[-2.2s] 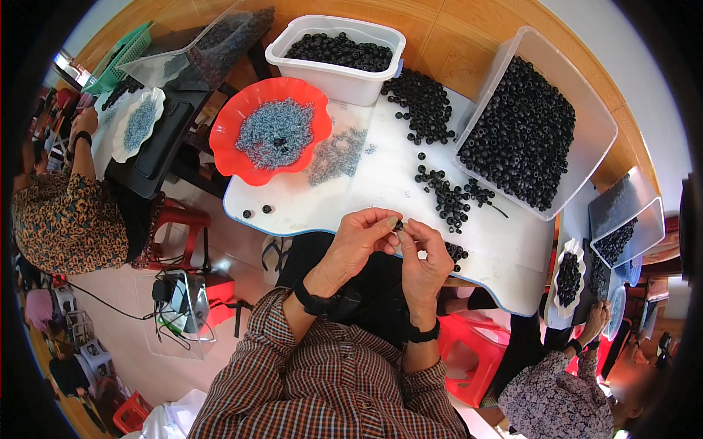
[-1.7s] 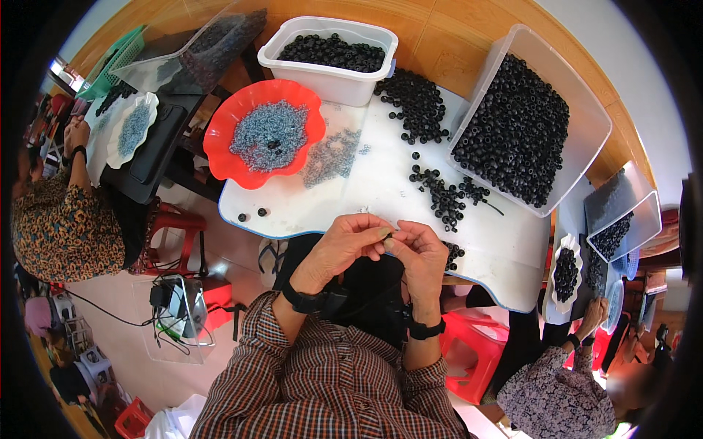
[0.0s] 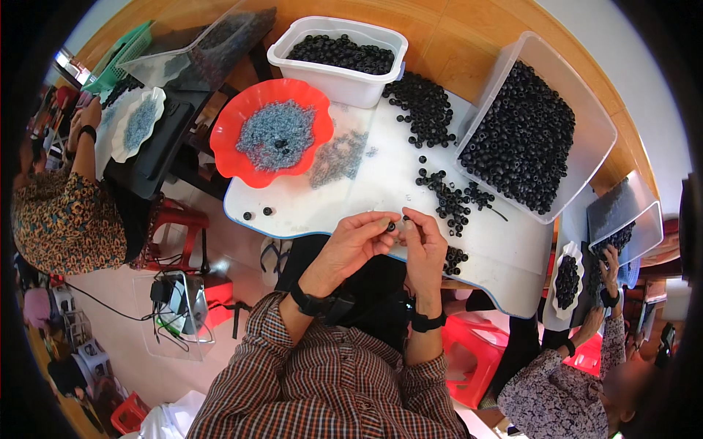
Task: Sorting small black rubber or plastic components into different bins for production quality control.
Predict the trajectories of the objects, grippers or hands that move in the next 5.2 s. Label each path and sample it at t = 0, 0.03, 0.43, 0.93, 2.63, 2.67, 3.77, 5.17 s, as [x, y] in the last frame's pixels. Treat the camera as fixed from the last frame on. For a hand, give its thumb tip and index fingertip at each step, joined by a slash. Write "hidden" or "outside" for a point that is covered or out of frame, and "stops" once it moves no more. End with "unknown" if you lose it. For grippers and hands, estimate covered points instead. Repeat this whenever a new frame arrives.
small black round cap: [391, 226] [391, 226] [390, 223] [392, 225] [393, 224] [393, 225] hidden [384, 205]
left hand: [380, 221]/[394, 217] [380, 221]/[395, 217] [380, 219]/[395, 214] [382, 220]/[397, 217] [382, 219]/[395, 213] [382, 219]/[395, 213] [386, 220]/[394, 216] [370, 194]/[392, 195]
right hand: [410, 224]/[408, 211] [409, 225]/[406, 212] [403, 223]/[402, 212] [403, 225]/[401, 214] [398, 230]/[400, 220] [398, 231]/[400, 220] [394, 231]/[396, 221] [401, 226]/[396, 220]

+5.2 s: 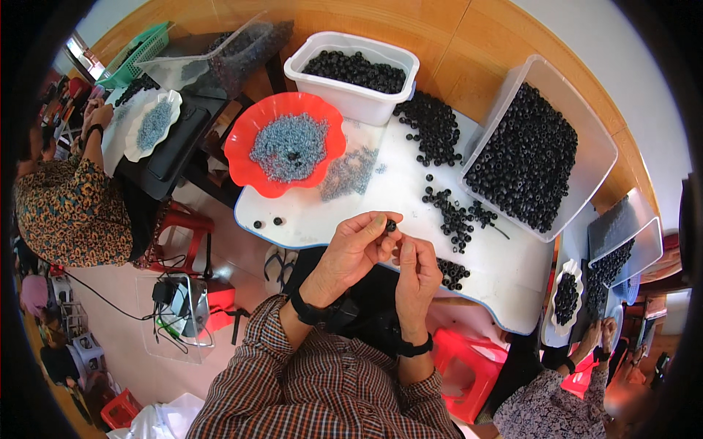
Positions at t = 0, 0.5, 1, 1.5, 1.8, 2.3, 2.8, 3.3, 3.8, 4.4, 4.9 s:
small black round cap: hidden hidden hidden [422, 200] [395, 199] [386, 227] [387, 229] [386, 233] [383, 236] [386, 241] [386, 242]
left hand: [378, 214]/[399, 216] [371, 72]/[381, 81] [425, 196]/[422, 190] [426, 207]/[422, 194] [398, 205]/[401, 193] [379, 224]/[390, 215] [379, 225]/[390, 219] [377, 227]/[388, 223] [377, 233]/[386, 229] [378, 234]/[391, 233] [379, 234]/[390, 235]
right hand: [407, 246]/[402, 239] [405, 247]/[402, 241] [418, 239]/[420, 232] [420, 242]/[421, 234] [420, 237]/[421, 231] [423, 220]/[428, 215] [410, 233]/[410, 230] [395, 240]/[396, 237] [389, 243]/[395, 241] [427, 240]/[428, 239] [447, 237]/[447, 229]

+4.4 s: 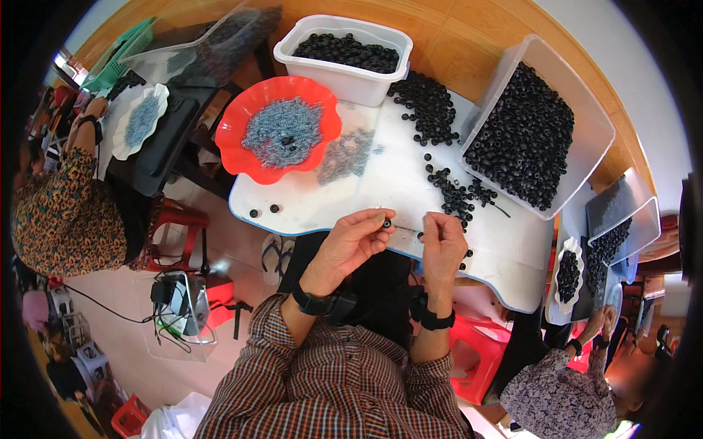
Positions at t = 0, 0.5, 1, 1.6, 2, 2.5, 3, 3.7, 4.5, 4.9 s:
small black ring piece: hidden hidden hidden hidden hidden hidden [428, 217] [408, 223] stops
right hand: [427, 220]/[428, 219] [447, 216]/[447, 209] [466, 221]/[467, 214] [452, 221]/[454, 218] [452, 218]/[456, 213] [450, 220]/[453, 216] [431, 221]/[426, 210] [408, 228]/[410, 221] [400, 231]/[406, 225] [401, 231]/[405, 227]

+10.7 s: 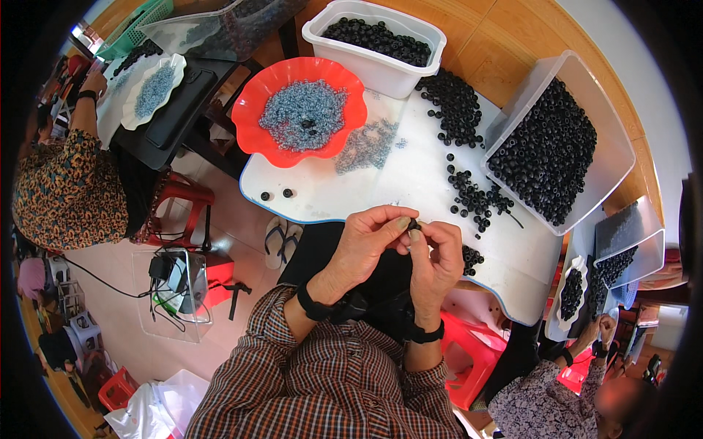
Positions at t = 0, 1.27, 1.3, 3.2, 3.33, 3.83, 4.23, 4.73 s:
left hand: [403, 221]/[415, 214] [400, 226]/[411, 219] [399, 225]/[411, 218] [360, 180]/[358, 180] [344, 185]/[338, 177] [347, 192]/[339, 178] [359, 192]/[354, 182] [360, 188]/[360, 174]
right hand: [416, 233]/[423, 227] [412, 239]/[418, 233] [414, 239]/[418, 233] [411, 241]/[413, 236] [406, 237]/[408, 232] [399, 236]/[401, 231] stops

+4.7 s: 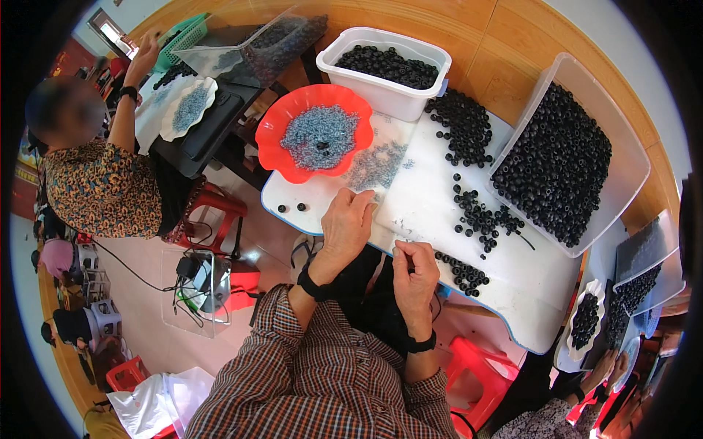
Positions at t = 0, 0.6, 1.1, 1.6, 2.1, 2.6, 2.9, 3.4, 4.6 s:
tiny translucent blue-grey insert: [375, 199] [375, 201] [403, 224] [412, 223] [406, 217] [401, 213] [404, 219] [406, 227] [396, 220]
left hand: [369, 206]/[369, 193] [372, 203]/[368, 197] [398, 216]/[400, 217] [404, 223]/[407, 219] [403, 211]/[404, 219] [393, 207]/[400, 210] [395, 216]/[403, 216] [398, 225]/[404, 223] [387, 216]/[393, 215]
right hand: [399, 251]/[401, 244] [400, 239]/[401, 232] [416, 220]/[403, 228] [418, 222]/[406, 230] [409, 225]/[407, 226] [413, 223]/[415, 215] [412, 224]/[413, 223] [410, 229]/[402, 234] [406, 228]/[407, 225]

